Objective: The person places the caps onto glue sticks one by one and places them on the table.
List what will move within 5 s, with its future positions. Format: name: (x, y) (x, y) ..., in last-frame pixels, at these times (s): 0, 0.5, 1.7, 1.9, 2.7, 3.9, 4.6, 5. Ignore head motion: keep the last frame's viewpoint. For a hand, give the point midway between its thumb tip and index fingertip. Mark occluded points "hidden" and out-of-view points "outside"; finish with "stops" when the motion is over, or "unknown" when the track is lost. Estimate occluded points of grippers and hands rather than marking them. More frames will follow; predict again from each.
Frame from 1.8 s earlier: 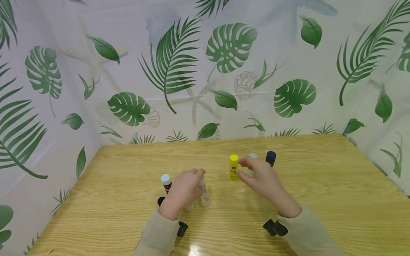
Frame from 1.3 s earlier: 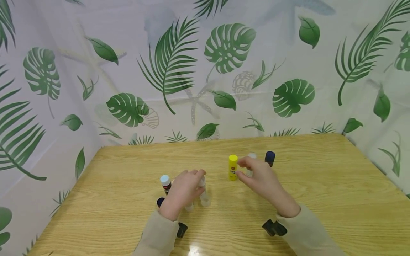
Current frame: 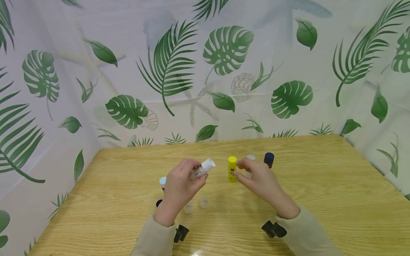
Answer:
translucent glue stick cap: (204, 203) (204, 203) (204, 203) (204, 203) (204, 203) (225, 180) (232, 166) (230, 168)
right hand: (238, 166) (238, 167) (232, 159) (228, 161) (210, 190) (226, 177) (235, 165) (232, 167)

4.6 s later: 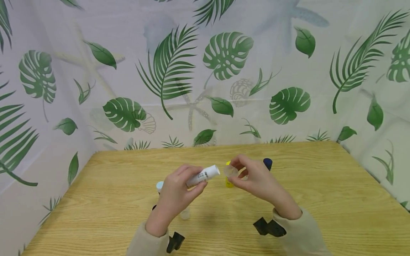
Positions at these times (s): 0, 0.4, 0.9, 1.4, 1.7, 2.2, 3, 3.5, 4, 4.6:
white glue stick: (203, 176) (205, 177) (207, 179) (208, 179) (209, 180) (210, 180) (209, 179) (210, 179) (210, 181) (207, 177)
translucent glue stick cap: (231, 172) (228, 174) (227, 175) (226, 175) (225, 176) (225, 177) (223, 174) (221, 172) (219, 171) (212, 163)
left hand: (211, 174) (213, 175) (214, 176) (214, 177) (215, 179) (216, 180) (215, 178) (216, 178) stops
right hand: (233, 170) (230, 172) (230, 173) (231, 173) (230, 173) (231, 174) (230, 170) (228, 169) (226, 167) (217, 162)

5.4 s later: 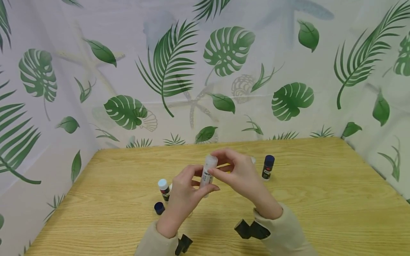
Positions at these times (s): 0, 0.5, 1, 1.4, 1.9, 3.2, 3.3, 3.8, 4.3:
white glue stick: (208, 174) (212, 169) (216, 168) (215, 173) stops
left hand: (219, 175) (215, 173) (211, 174) (212, 175) (213, 177) (213, 178) (214, 178) (211, 177) (207, 176)

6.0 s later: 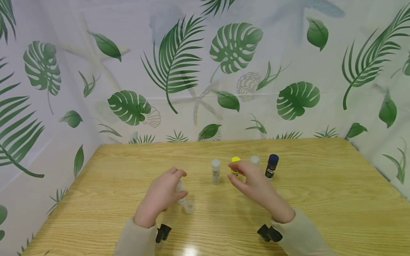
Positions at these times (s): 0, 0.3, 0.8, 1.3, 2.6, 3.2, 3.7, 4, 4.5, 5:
white glue stick: (181, 193) (181, 193) (182, 193) (184, 195) (185, 187) (181, 174) (182, 171) stops
left hand: (195, 180) (194, 183) (192, 182) (196, 185) (195, 180) (193, 166) stops
right hand: (232, 168) (231, 169) (231, 170) (230, 171) (229, 172) (228, 173) (226, 174) (223, 173) (210, 170) (201, 185)

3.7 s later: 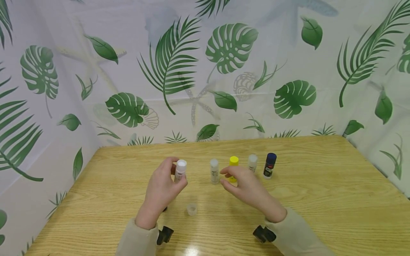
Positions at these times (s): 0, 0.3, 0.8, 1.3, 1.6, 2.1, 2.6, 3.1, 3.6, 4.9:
white glue stick: (180, 171) (180, 171) (180, 170) (180, 170) (180, 171) (182, 171) (183, 173) (184, 173) (189, 175) hidden
translucent glue stick cap: (192, 210) (192, 210) (192, 210) (192, 210) (192, 210) (193, 210) (196, 213) (204, 199) (209, 182) (210, 175)
left hand: (190, 165) (190, 166) (190, 167) (191, 167) (191, 167) (192, 168) (193, 169) (195, 170) (198, 171) unknown
right hand: (225, 173) (221, 173) (209, 169) (200, 185) (197, 197) (198, 206) (200, 209) (208, 195) (212, 178) (216, 172)

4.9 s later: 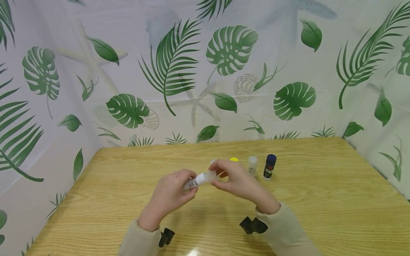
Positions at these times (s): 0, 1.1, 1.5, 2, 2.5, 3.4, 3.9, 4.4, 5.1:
white glue stick: hidden (196, 184) (196, 184) (197, 184) (197, 185) (184, 169) (188, 156) (199, 160) (197, 174)
translucent glue stick cap: (209, 176) (207, 179) (207, 179) (207, 179) (209, 180) (191, 161) (191, 146) (200, 153) (197, 165)
right hand: (216, 173) (215, 175) (214, 175) (215, 176) (215, 177) (224, 171) (231, 174) (229, 177) (227, 179)

